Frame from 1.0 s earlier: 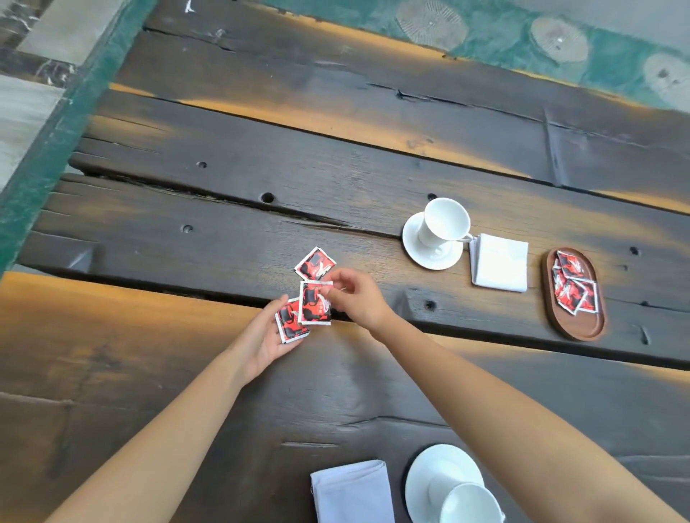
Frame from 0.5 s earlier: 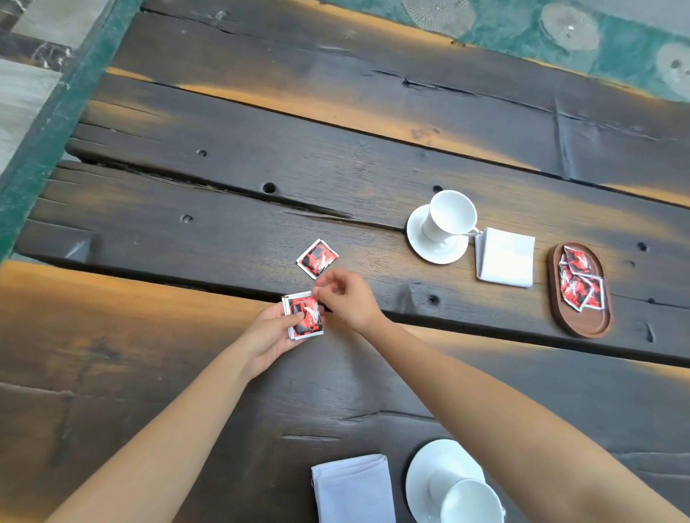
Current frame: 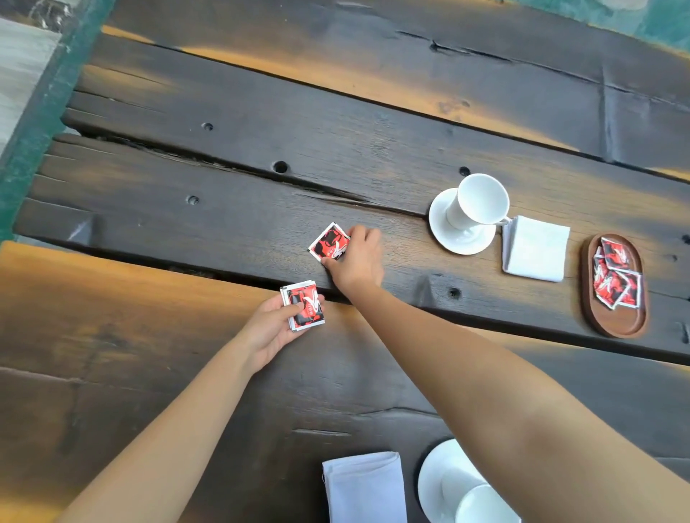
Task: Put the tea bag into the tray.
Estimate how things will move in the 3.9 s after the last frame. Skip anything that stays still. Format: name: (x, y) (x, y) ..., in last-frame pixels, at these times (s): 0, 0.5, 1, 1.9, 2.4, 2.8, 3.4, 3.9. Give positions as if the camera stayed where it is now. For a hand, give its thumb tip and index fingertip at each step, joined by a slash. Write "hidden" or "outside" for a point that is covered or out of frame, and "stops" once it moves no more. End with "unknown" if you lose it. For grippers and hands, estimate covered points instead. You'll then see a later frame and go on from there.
stack of red tea bags: (303, 306) (305, 310) (328, 360) (629, 348) (616, 308) (610, 304) (619, 310) (626, 307)
red tea bag packet: (330, 245) (348, 272) (381, 380) outside (655, 321) (644, 310) (648, 314) (647, 315)
left hand: (304, 307)/(314, 292) (306, 310)/(316, 293) (328, 365)/(341, 349) (635, 353)/(618, 335) (617, 307)/(607, 300) (616, 301)/(600, 289) (610, 309)/(607, 305) (614, 329)/(623, 321)
right hand: (323, 258)/(349, 237) (349, 273)/(351, 269) (378, 362)/(389, 370) (681, 367)/(687, 364) (640, 318)/(647, 315) (628, 307)/(635, 302) stops

